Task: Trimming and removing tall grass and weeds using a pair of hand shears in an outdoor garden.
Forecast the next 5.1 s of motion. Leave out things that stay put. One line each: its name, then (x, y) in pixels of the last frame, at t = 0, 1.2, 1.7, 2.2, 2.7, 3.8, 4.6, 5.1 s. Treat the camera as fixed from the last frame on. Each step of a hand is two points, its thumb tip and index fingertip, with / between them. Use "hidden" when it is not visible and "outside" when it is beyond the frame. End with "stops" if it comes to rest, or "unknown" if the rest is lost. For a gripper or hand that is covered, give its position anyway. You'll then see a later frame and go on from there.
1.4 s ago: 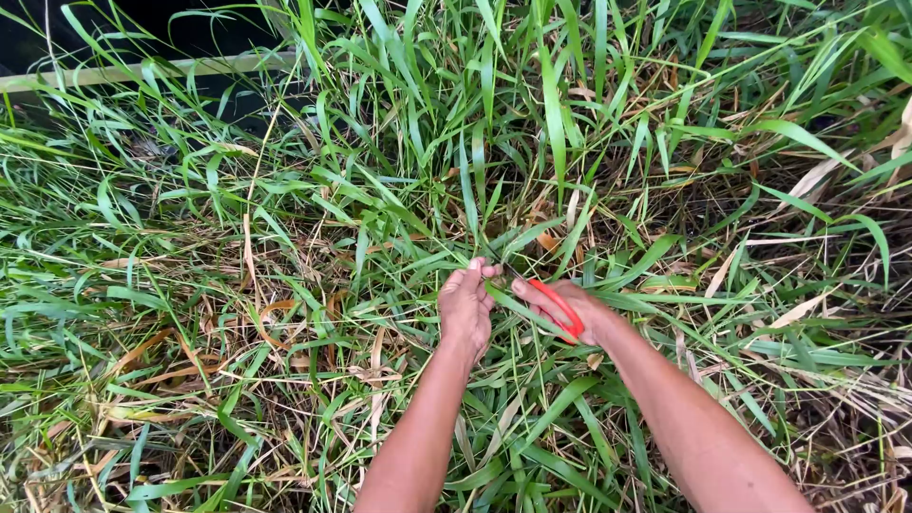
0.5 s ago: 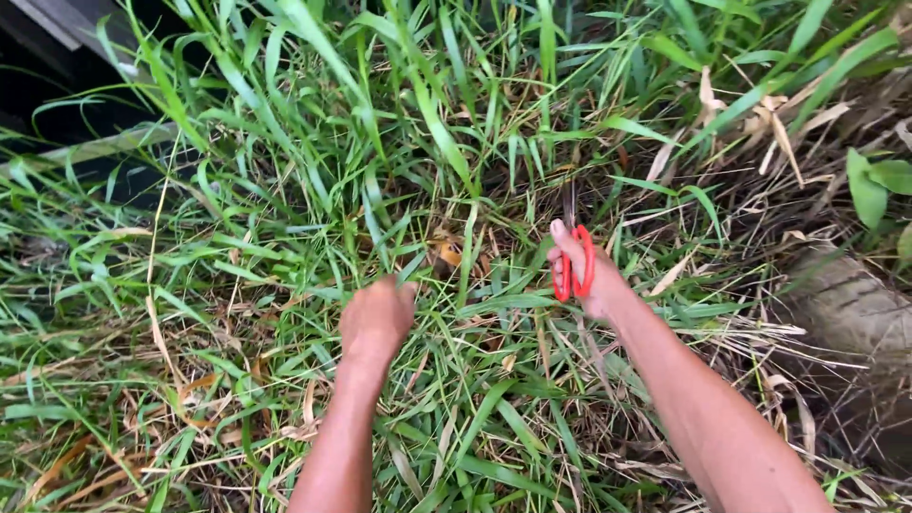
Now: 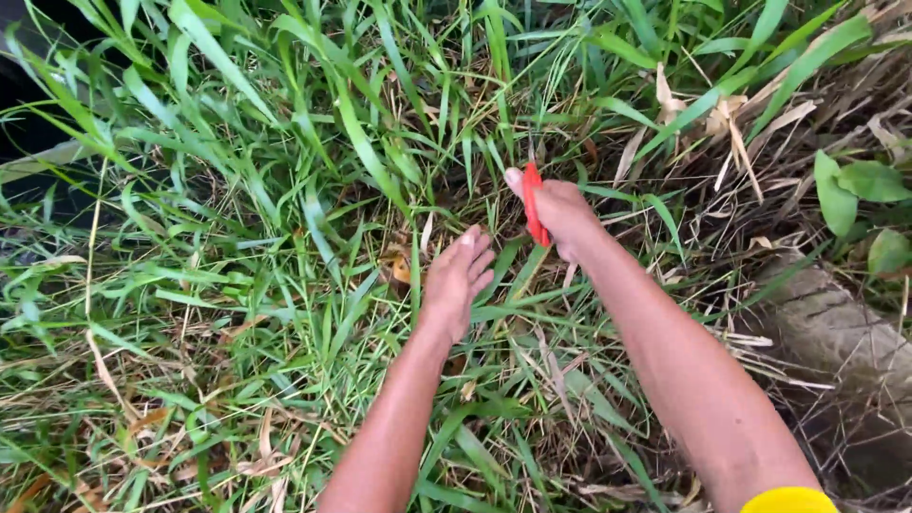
red-handled shears: (532, 185) (543, 140) (531, 196) (526, 274) (547, 270) (542, 298) (531, 303) (533, 301)
long leafy grass stalk: hidden hidden (556, 131) (498, 312) (484, 375) (460, 346) (461, 365) (411, 302)
left hand: (472, 239)/(477, 229) (448, 279)/(454, 267) (442, 272)/(454, 263) (471, 297)/(483, 293) (471, 369)/(485, 360) (390, 401)/(407, 395) (371, 411)/(386, 407) (353, 371)/(366, 359)
right hand: (510, 174)/(526, 205) (517, 137)/(550, 158) (527, 194)/(543, 199) (530, 292)/(538, 265) (537, 289)/(559, 257) (542, 273)/(535, 311) (514, 307)/(537, 326) (523, 290)/(525, 318)

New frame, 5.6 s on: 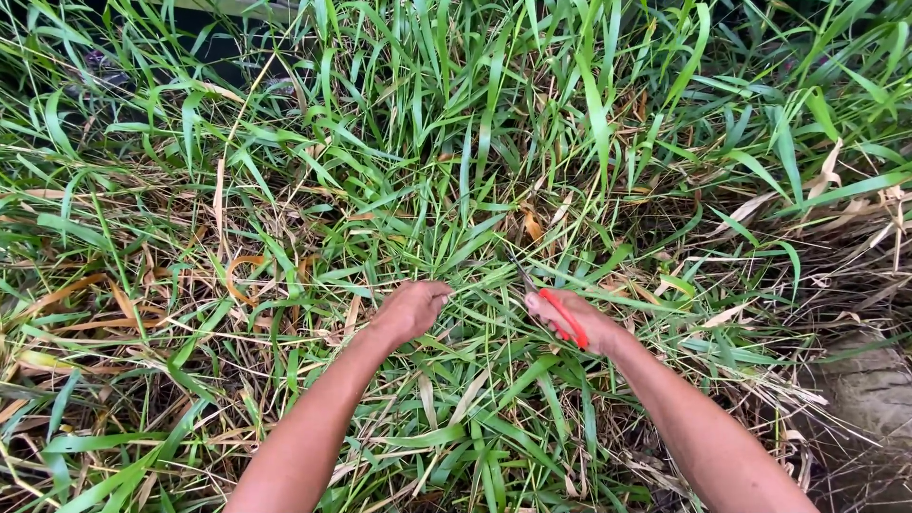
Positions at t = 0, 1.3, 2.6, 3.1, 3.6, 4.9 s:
red-handled shears: (543, 299) (530, 322) (586, 294) (583, 284) (552, 287) (546, 289)
broad green grass blade: hidden (575, 129) (575, 129) (534, 192) (466, 351) (496, 334)
left hand: (441, 301)/(453, 298) (467, 286)/(445, 251) (566, 197)/(535, 171) (499, 272)/(499, 260) (418, 424)/(422, 420) (437, 293)/(443, 287)
right hand: (528, 295)/(531, 313) (507, 326)/(521, 337) (575, 279)/(563, 303) (579, 266)/(560, 295) (550, 271)/(537, 309) (537, 274)/(527, 306)

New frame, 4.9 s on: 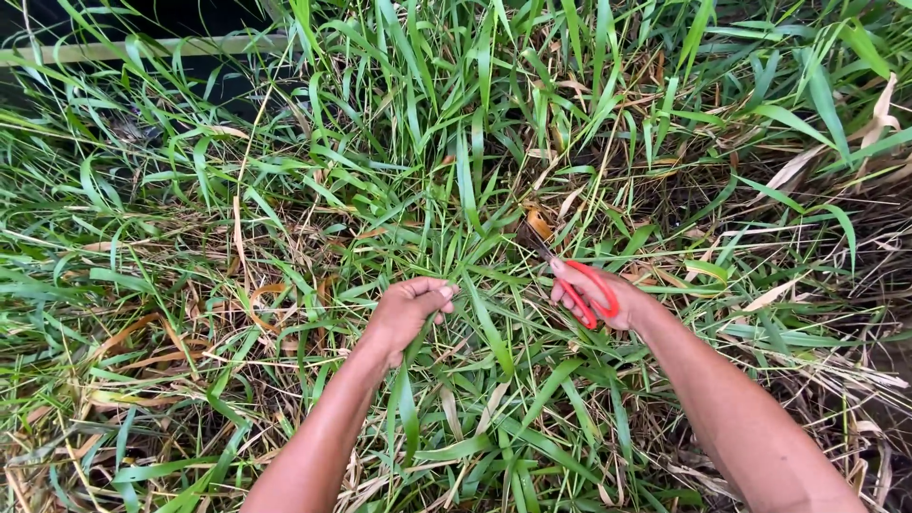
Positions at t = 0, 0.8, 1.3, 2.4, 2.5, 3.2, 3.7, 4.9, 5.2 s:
red-handled shears: (567, 275) (536, 274) (536, 269) (530, 289) (536, 291) (511, 291) (491, 271) (638, 279) (631, 273)
left hand: (447, 294)/(455, 287) (434, 282)/(438, 274) (457, 312)/(462, 306) (459, 291)/(464, 281) (449, 288)/(453, 278) (423, 239)/(399, 219) (450, 227)/(455, 218) (525, 210)/(525, 193) (555, 214)/(553, 183)
right hand: (553, 261)/(551, 295) (525, 250)/(522, 296) (518, 250)/(529, 286) (515, 296)/(534, 313) (515, 296)/(532, 311) (513, 258)/(500, 316) (500, 231)/(484, 287) (617, 310)/(657, 284) (613, 293)/(657, 267)

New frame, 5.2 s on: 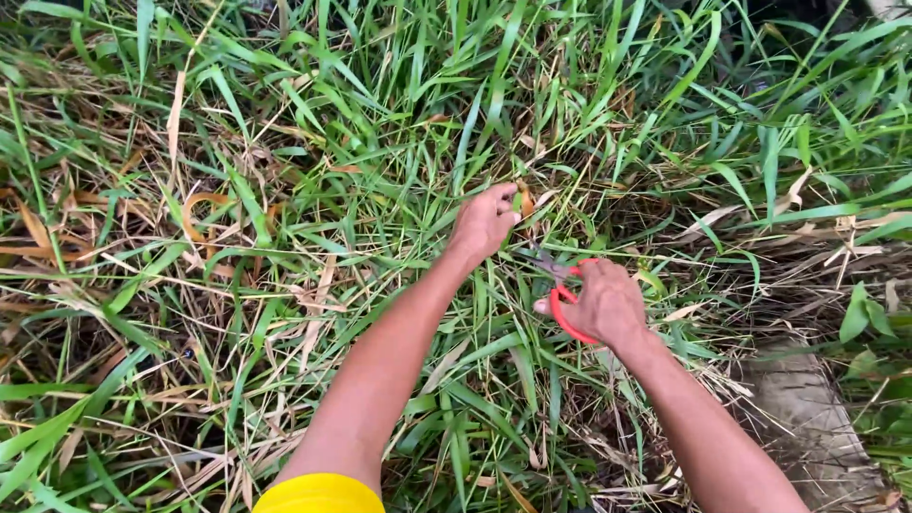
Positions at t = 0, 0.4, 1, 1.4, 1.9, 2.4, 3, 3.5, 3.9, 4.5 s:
red-handled shears: (561, 282) (539, 268) (554, 253) (487, 265) (443, 252) (504, 270) (601, 269) (609, 280) (572, 288) (602, 283)
left hand: (508, 214)/(511, 184) (511, 213)/(519, 185) (374, 202)/(353, 166) (400, 207)/(391, 172) (409, 212)/(397, 173) (354, 176)/(359, 177) (473, 272)/(501, 260) (481, 254)/(487, 255) (495, 258)/(497, 248) (465, 252)/(482, 231)
right hand: (545, 296)/(581, 281) (538, 273)/(564, 273) (543, 274)/(565, 268) (477, 277)/(498, 256) (439, 262)/(465, 245) (504, 276)/(521, 281) (594, 285)/(615, 269) (601, 287)/(615, 277) (563, 297)/(568, 291) (595, 274)/(588, 301)

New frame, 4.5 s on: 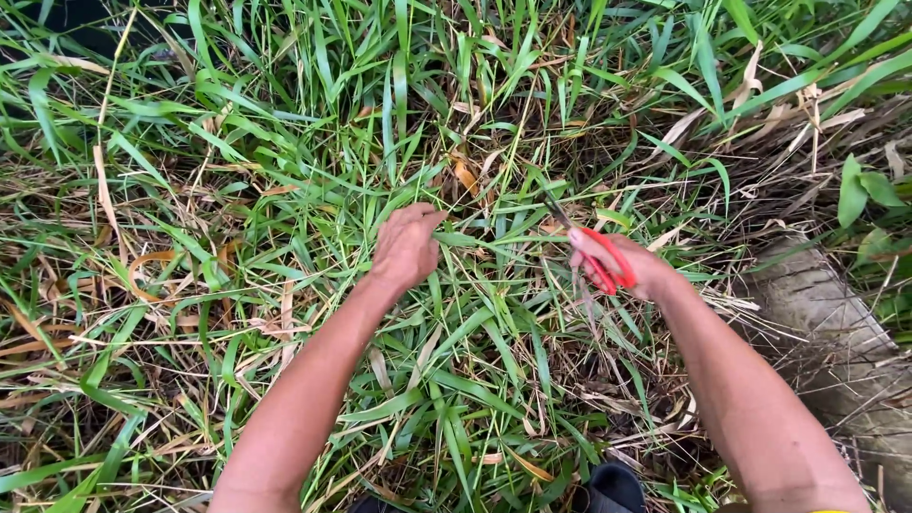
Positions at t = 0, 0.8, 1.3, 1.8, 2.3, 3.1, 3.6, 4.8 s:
red-handled shears: (581, 239) (550, 269) (513, 266) (482, 262) (443, 267) (404, 278) (347, 282) (389, 270)
left hand: (430, 244)/(444, 218) (456, 252)/(455, 259) (448, 258)/(431, 228) (407, 264)/(401, 245) (306, 250)/(313, 260) (223, 270)/(201, 271) (234, 277)/(232, 271) (275, 213)/(257, 199)
right hand: (570, 232)/(573, 261) (533, 291)/(551, 265) (502, 285)/(522, 286) (478, 296)/(497, 275) (435, 292)/(459, 275) (397, 303)/(420, 279) (343, 299)/(362, 266) (376, 295)/(396, 274)

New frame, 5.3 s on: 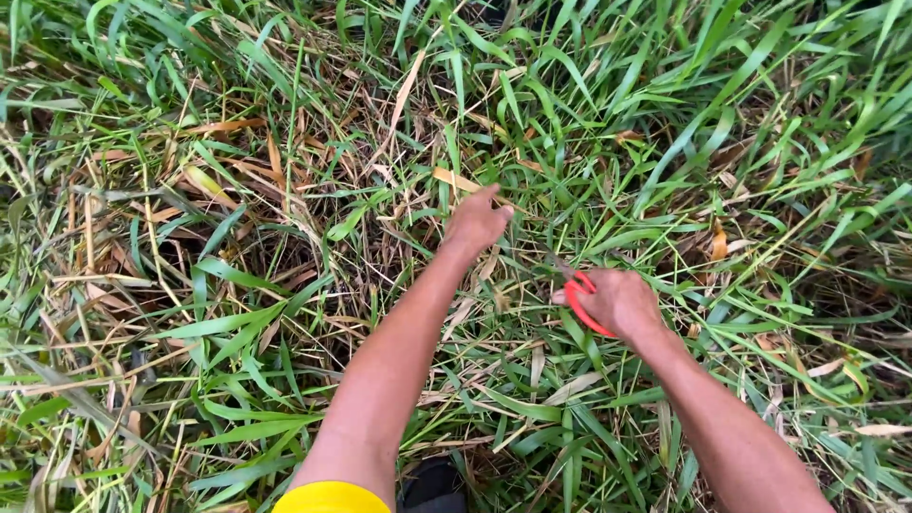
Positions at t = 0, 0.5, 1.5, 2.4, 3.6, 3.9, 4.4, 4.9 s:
red-handled shears: (576, 285) (534, 303) (473, 286) (492, 290) (419, 312) (415, 308) (435, 292) (439, 301)
left hand: (503, 210)/(494, 185) (468, 194)/(474, 193) (398, 228)/(371, 224) (421, 229)/(421, 219) (310, 256)/(287, 235) (269, 266)/(229, 232) (342, 288)/(358, 267) (368, 295)/(381, 281)
right hand: (573, 297)/(588, 305) (517, 332)/(540, 310) (467, 301)/(491, 276) (497, 300)/(512, 299) (420, 326)/(434, 302) (418, 323)/(431, 302) (419, 311)/(439, 301) (423, 318)/(447, 325)

